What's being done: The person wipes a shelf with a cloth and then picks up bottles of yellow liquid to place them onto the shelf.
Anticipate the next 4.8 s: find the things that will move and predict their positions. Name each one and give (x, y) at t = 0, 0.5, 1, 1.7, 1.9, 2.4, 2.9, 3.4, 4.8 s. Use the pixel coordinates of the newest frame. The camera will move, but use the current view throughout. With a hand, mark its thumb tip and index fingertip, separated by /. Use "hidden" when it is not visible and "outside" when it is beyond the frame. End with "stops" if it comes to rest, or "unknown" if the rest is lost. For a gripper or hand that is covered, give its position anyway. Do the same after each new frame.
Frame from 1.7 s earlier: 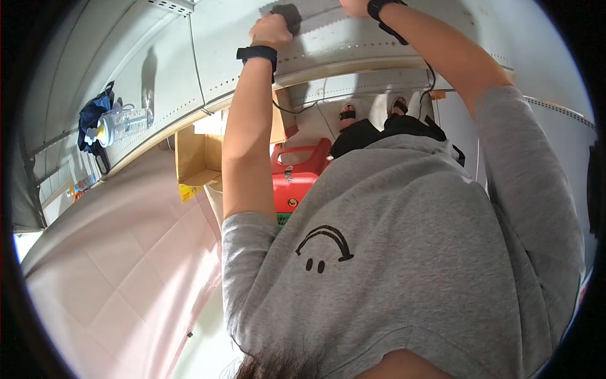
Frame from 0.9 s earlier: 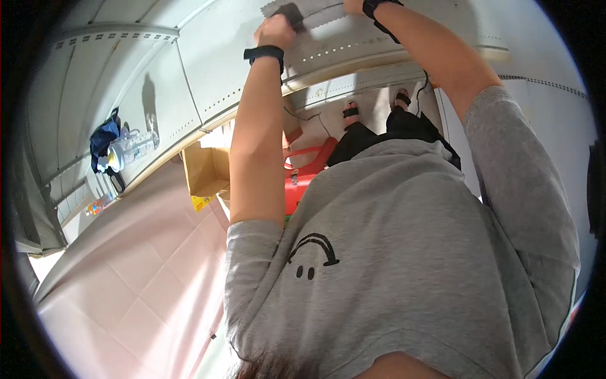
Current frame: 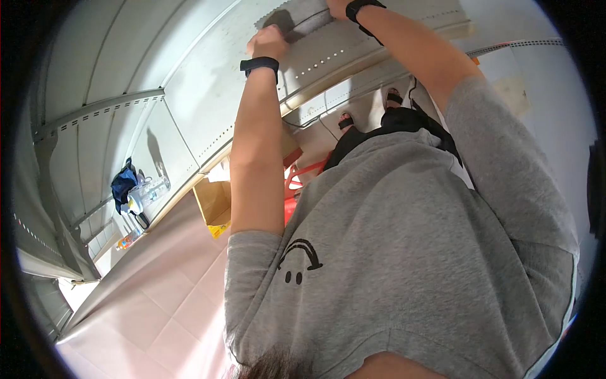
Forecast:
gray cloth with zigzag edges: (298, 18) (347, 32) outside outside outside (431, 8) (356, 15) (259, 76) (430, 11)
left hand: (280, 40)/(280, 37) (330, 61)/(329, 61) (326, 13)/(322, 11) (396, 3)/(391, 1) outside (409, 23)/(405, 23) (332, 40)/(331, 40) (246, 107)/(247, 105) (409, 22)/(407, 21)
right hand: (336, 4)/(340, 4) (392, 33)/(391, 31) outside outside outside (465, 24)/(466, 21) (398, 25)/(398, 21) (297, 66)/(294, 65) (462, 22)/(463, 19)

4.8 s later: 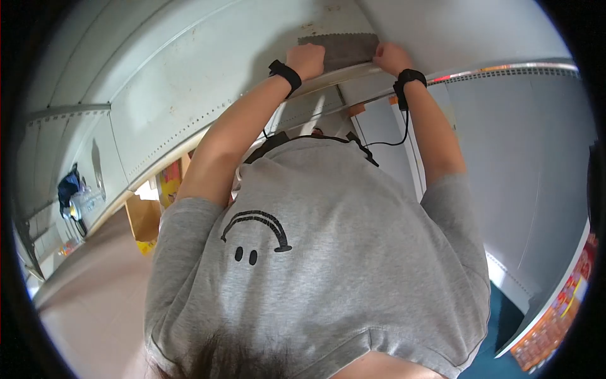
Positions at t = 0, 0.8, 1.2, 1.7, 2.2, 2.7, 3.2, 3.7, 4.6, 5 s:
gray cloth with zigzag edges: (343, 50) (228, 93) (159, 136) (135, 155) (167, 99) (286, 38) (330, 28) (257, 36) (128, 136) (138, 123)
left hand: (316, 62)/(315, 61) (204, 117)/(206, 114) (147, 156)/(149, 153) (127, 171)/(128, 169) (148, 120)/(151, 118) (253, 49)/(252, 46) (299, 33)/(298, 30) (227, 53)/(227, 51) (121, 149)/(121, 147) (130, 141)/(131, 139)
right hand: (377, 59)/(380, 56) (262, 91)/(266, 85) (178, 131)/(182, 125) (145, 148)/(147, 146) (191, 94)/(194, 90) (316, 42)/(321, 39) (356, 37)/(361, 35) (287, 34)/(290, 31) (138, 124)/(138, 122) (152, 112)/(152, 110)

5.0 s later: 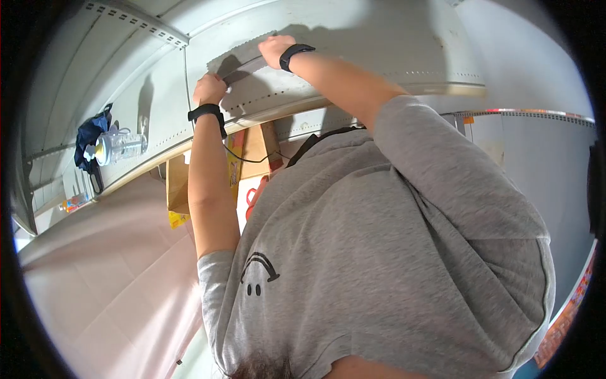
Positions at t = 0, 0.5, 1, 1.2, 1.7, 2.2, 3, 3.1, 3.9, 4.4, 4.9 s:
gray cloth with zigzag edges: (241, 62) (337, 35) (411, 41) (418, 46) (383, 60) (329, 64) (317, 68) (327, 66) (400, 150) (435, 202) (479, 222)
left hand: (219, 80)/(218, 80) (330, 41)/(328, 40) (424, 47)/(421, 46) (435, 52)/(430, 52) (394, 73)/(391, 73) (324, 80)/(323, 79) (305, 86)/(303, 84) (315, 81)/(313, 79) (421, 149)/(419, 147) (466, 210)/(464, 205) (503, 235)/(503, 232)
right hand: (274, 53)/(269, 52) (391, 43)/(388, 39) (463, 61)/(462, 58) (470, 68)/(468, 65) (444, 81)/(442, 77) (388, 80)/(384, 77) (369, 85)/(368, 81) (380, 85)/(379, 81) (456, 184)/(456, 182) (466, 239)/(466, 237) (492, 259)/(493, 257)

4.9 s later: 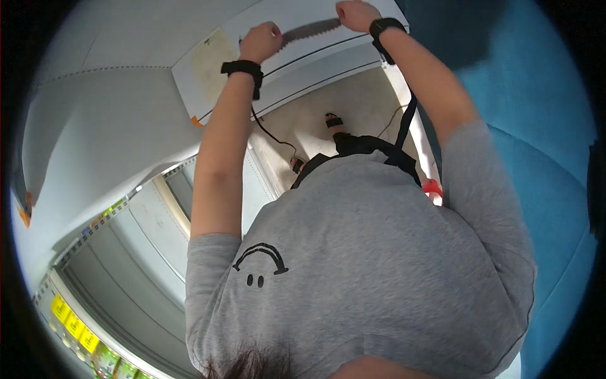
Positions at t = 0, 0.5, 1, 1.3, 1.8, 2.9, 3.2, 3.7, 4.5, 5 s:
gray cloth with zigzag edges: (309, 30) (294, 11) (294, 11) (294, 11) (294, 11) (294, 11) hidden hidden hidden hidden
left hand: (279, 38)/(277, 36) (281, 51)/(275, 51) (259, 140)/(260, 141) (245, 186)/(248, 188) (245, 239)/(249, 238) (203, 368)/(200, 370) outside outside (115, 354)/(109, 352) (66, 334)/(63, 325)
right hand: (343, 17)/(341, 15) (348, 20)/(348, 16) (355, 91)/(359, 94) (323, 92)/(330, 94) (289, 137)/(288, 134) (217, 360)/(215, 360) (223, 377)/(223, 378) (209, 376)/(211, 377) (101, 326)/(102, 327) (53, 317)/(53, 310)

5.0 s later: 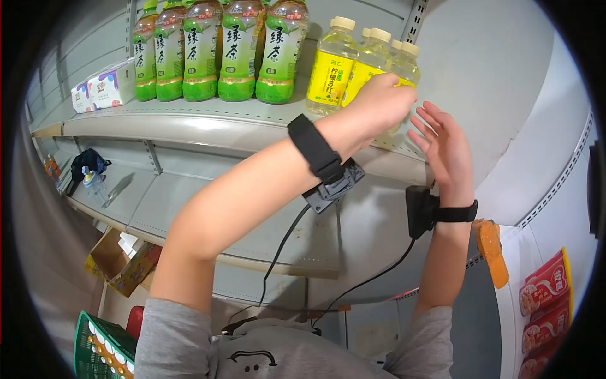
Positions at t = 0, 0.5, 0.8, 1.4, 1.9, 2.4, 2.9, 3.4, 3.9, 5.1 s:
yellow-label lemon soda bottle: (332, 68) (332, 68) (332, 68) (332, 68) (334, 71) (334, 70) (334, 69) (337, 69) (350, 52) (282, 268)
left hand: (411, 96)/(410, 99) (381, 92)/(377, 82) (344, 73)/(341, 65) (338, 56)/(343, 61) (343, 53)/(350, 63) (344, 49)/(346, 62) (336, 54)/(338, 66) (341, 65)/(343, 71) (327, 58)/(343, 29) (271, 285)/(280, 262)
right hand: (439, 110)/(426, 104) (431, 110)/(420, 102) (422, 104)/(412, 98) (353, 77)/(352, 76) (350, 73)/(348, 80) (340, 73)/(336, 76) (344, 75)/(338, 73) (338, 88)/(332, 72) (336, 78)/(358, 35) (284, 284)/(296, 267)

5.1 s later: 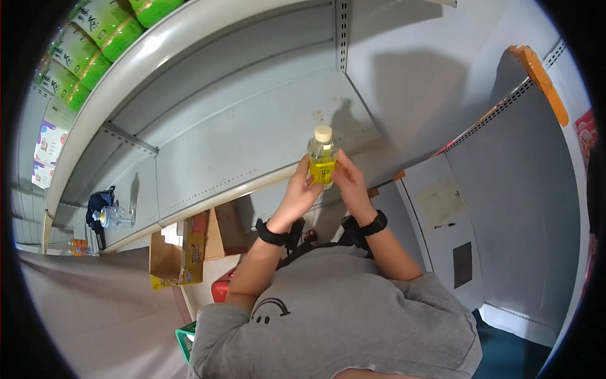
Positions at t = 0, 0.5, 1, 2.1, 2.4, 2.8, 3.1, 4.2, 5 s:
yellow-label lemon soda bottle: (322, 159) (365, 118) (362, 116) (357, 104) (354, 97) (352, 92) (351, 90) (362, 65) (362, 65)
left hand: (320, 183)/(317, 153) (361, 133)/(357, 118) (358, 131)/(354, 116) (354, 120)/(357, 118) (351, 115)/(350, 107) (351, 109)/(349, 102) (347, 106)/(351, 106) (338, 109)/(341, 94) unknown
right hand: (333, 175)/(337, 150) (379, 128)/(375, 113) (375, 121)/(369, 112) (369, 116)/(363, 110) (366, 101)/(360, 102) (361, 97)/(358, 97) (361, 96)/(357, 97) (363, 108)/(351, 98) unknown

